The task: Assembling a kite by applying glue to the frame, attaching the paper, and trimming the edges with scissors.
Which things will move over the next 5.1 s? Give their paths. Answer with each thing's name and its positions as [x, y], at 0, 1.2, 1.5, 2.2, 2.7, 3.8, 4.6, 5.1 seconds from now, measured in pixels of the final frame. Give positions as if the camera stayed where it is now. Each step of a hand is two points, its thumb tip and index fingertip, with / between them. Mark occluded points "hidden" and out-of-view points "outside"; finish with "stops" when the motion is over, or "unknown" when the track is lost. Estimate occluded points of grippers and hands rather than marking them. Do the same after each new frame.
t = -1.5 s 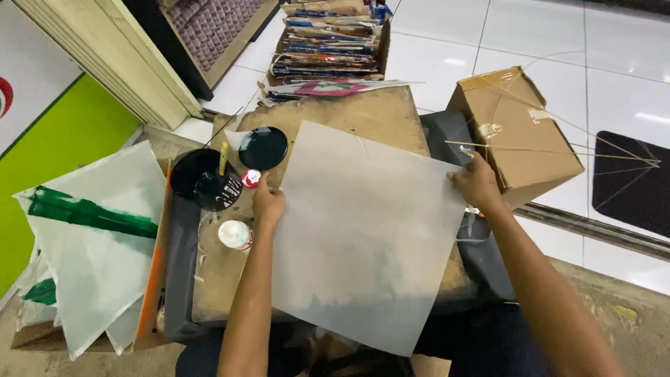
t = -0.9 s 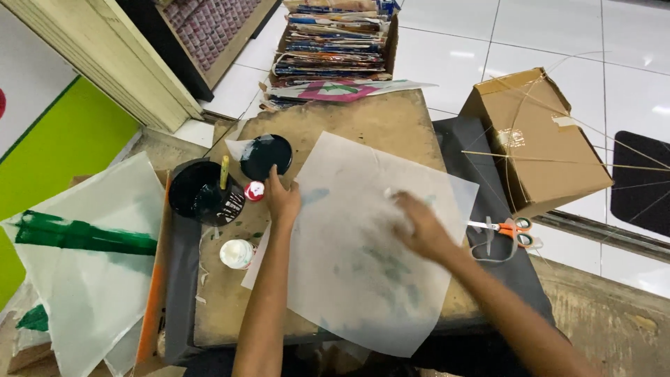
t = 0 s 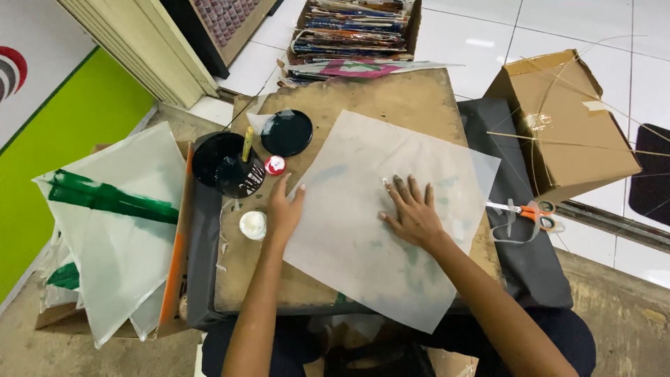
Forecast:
bamboo kite frame: [581, 146] [581, 146] [581, 146] [581, 146] [581, 146] [607, 137] outside [668, 84]
white paper offcut strip: hidden hidden hidden hidden hidden hidden [577, 165] [559, 161]
left hand: [303, 189]/[290, 175] [342, 214]/[327, 188] [338, 218]/[323, 193] [446, 191]/[439, 173] [499, 178]/[501, 164] [566, 161]/[565, 134] [579, 177]/[568, 153] [536, 174]/[532, 151]
right hand: [378, 215]/[385, 183] [366, 210]/[366, 181] [367, 213]/[367, 186] [508, 195]/[523, 180] [525, 202]/[526, 182] [543, 180]/[584, 152] [622, 137]/outside [597, 135]/outside

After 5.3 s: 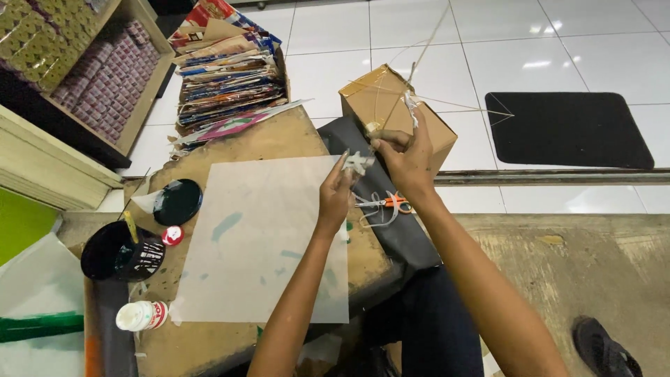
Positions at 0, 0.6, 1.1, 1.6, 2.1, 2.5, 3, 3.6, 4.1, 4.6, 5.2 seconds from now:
bamboo kite frame: [406, 92] [385, 106] [260, 203] [242, 204] [244, 215] [265, 222] [275, 225] [239, 204] [241, 204] [257, 214] [281, 226]
white paper offcut strip: [358, 163] [350, 211] [332, 250] stops
left hand: [351, 172]/[348, 152] [346, 183]/[336, 176] [258, 208]/[245, 197] [231, 259]/[242, 258] [245, 262]/[257, 264] [262, 259]/[274, 262] [271, 256]/[283, 258] [237, 250]/[256, 254] [247, 248]/[263, 251] [272, 248]/[284, 257] [180, 302]/[188, 291]
right hand: [373, 143]/[414, 101] [355, 163]/[392, 102] [286, 235]/[261, 174] [284, 196]/[252, 147] [301, 162]/[292, 134] [285, 224]/[276, 212] [281, 241]/[272, 230] [386, 137]/[380, 109] [306, 188]/[301, 169] [251, 239]/[250, 199] [269, 229]/[269, 201]

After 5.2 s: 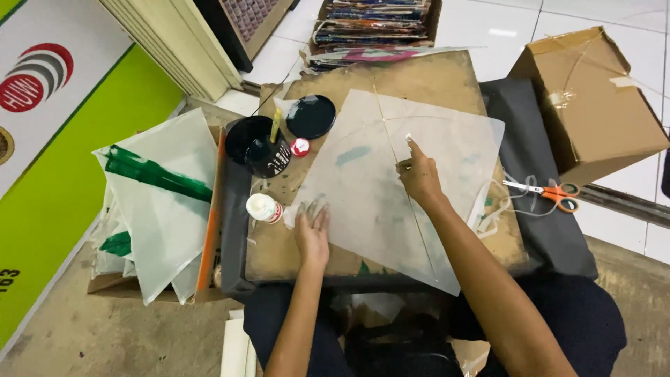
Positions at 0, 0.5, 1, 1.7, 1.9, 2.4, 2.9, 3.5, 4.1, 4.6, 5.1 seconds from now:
bamboo kite frame: [400, 173] [404, 173] [412, 159] [400, 138] [395, 145] [380, 161] [389, 161] [393, 170] [394, 183] [391, 176] [391, 176]
left hand: [302, 208]/[305, 201] [332, 209]/[311, 201] [371, 225]/[367, 228] [421, 253]/[413, 241] [418, 246]/[413, 239] [399, 217]/[396, 213] [373, 223]/[369, 221] [360, 223]/[357, 216] [334, 221]/[329, 212] [278, 225]/[264, 214] [279, 216]/[245, 208]
right hand: [400, 172]/[409, 142] [409, 178]/[414, 147] [412, 161]/[427, 131] [401, 139]/[415, 111] [398, 145]/[417, 116] [417, 176]/[416, 157] [389, 191]/[402, 165] [414, 220]/[415, 182] [417, 235]/[415, 202] [347, 216]/[346, 187] [302, 219]/[294, 197]

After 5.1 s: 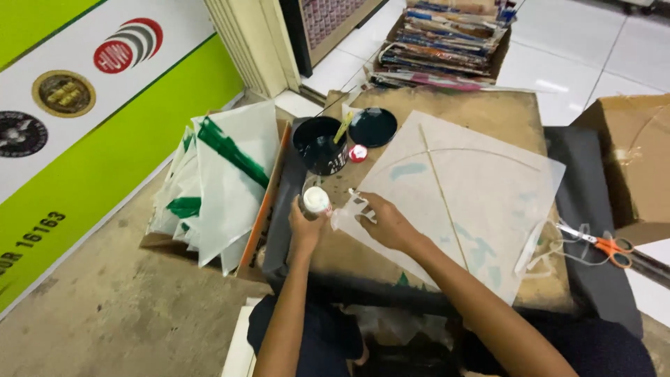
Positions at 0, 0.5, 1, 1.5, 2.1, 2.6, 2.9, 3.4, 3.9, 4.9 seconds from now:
bamboo kite frame: [444, 201] [444, 201] [444, 201] [444, 201] [444, 201] [444, 201] [444, 201] [444, 201] [443, 199] [460, 185]
white glue jar with red label: [316, 203] [318, 196] [407, 201] [445, 215] [441, 213] [406, 204] [347, 197] [322, 202] stops
left hand: [329, 212]/[297, 198] [335, 199]/[306, 186] [418, 215]/[401, 184] [442, 227]/[442, 200] [449, 230]/[435, 197] [418, 217]/[394, 190] [363, 204]/[333, 193] [331, 196]/[278, 194] [401, 213]/[402, 196] [440, 240]/[434, 253]
right hand: [359, 218]/[355, 196] [413, 210]/[410, 188] [427, 226]/[429, 201] [441, 243]/[444, 224] [436, 225]/[435, 210] [480, 186]/[450, 191] [504, 183]/[454, 195] [518, 184]/[472, 196] [458, 244]/[458, 213] [464, 215]/[495, 180]

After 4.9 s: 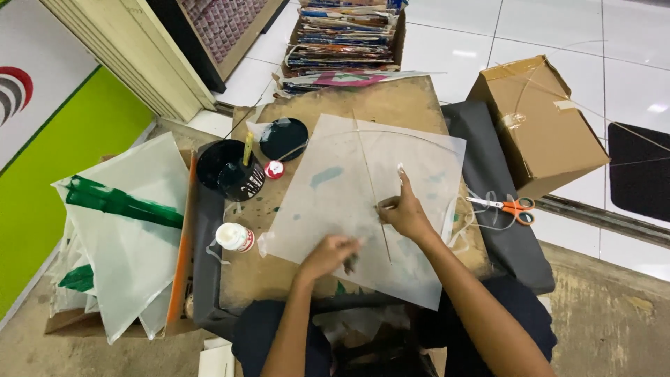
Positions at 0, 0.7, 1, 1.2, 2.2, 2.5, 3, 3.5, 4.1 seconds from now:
bamboo kite frame: [371, 183] [359, 155] [356, 157] [352, 160] [339, 164] [333, 165] [341, 164] [340, 166] [364, 173]
left hand: [361, 244]/[359, 257] [352, 225]/[349, 225] [351, 224]/[346, 221] [354, 224]/[346, 223] [355, 227]/[339, 226] [352, 231]/[329, 227] [352, 237]/[331, 231] [354, 238]/[332, 233] [348, 243]/[327, 235]
right hand: [379, 212]/[401, 171] [377, 194]/[366, 182] [380, 212]/[352, 214] [381, 213]/[350, 216] [381, 220]/[348, 217] [380, 222]/[343, 217] [373, 252]/[341, 221] [362, 241]/[341, 222] [375, 220]/[361, 198]

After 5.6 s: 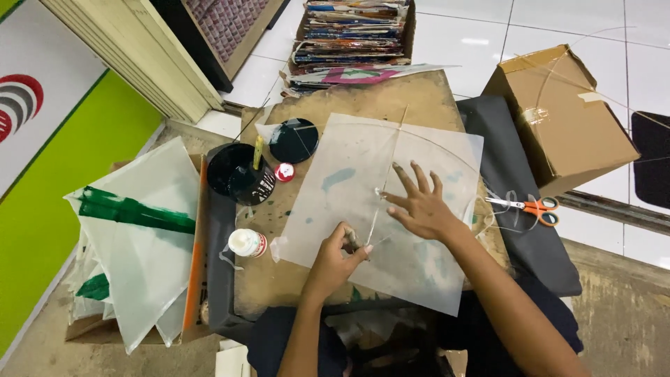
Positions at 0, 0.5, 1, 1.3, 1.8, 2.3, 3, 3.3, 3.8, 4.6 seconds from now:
bamboo kite frame: [387, 176] [384, 171] [385, 174] [383, 174] [387, 174] [388, 173] [390, 172] [400, 177] [404, 191] [395, 207]
left hand: [371, 249]/[357, 247] [369, 243]/[357, 244] [370, 244]/[355, 244] [367, 246]/[352, 246] [365, 245]/[351, 245] [362, 243]/[350, 244] [368, 244]/[354, 245] [376, 250]/[361, 249] [386, 274]/[369, 263] [330, 215]/[334, 196]
right hand: [384, 210]/[384, 198] [374, 238]/[372, 218] [385, 230]/[379, 214] [387, 217]/[383, 202] [397, 191]/[392, 176] [384, 218]/[374, 208] [383, 218]/[379, 204] [406, 178]/[404, 167] [407, 183]/[429, 158] [396, 206]/[413, 177]

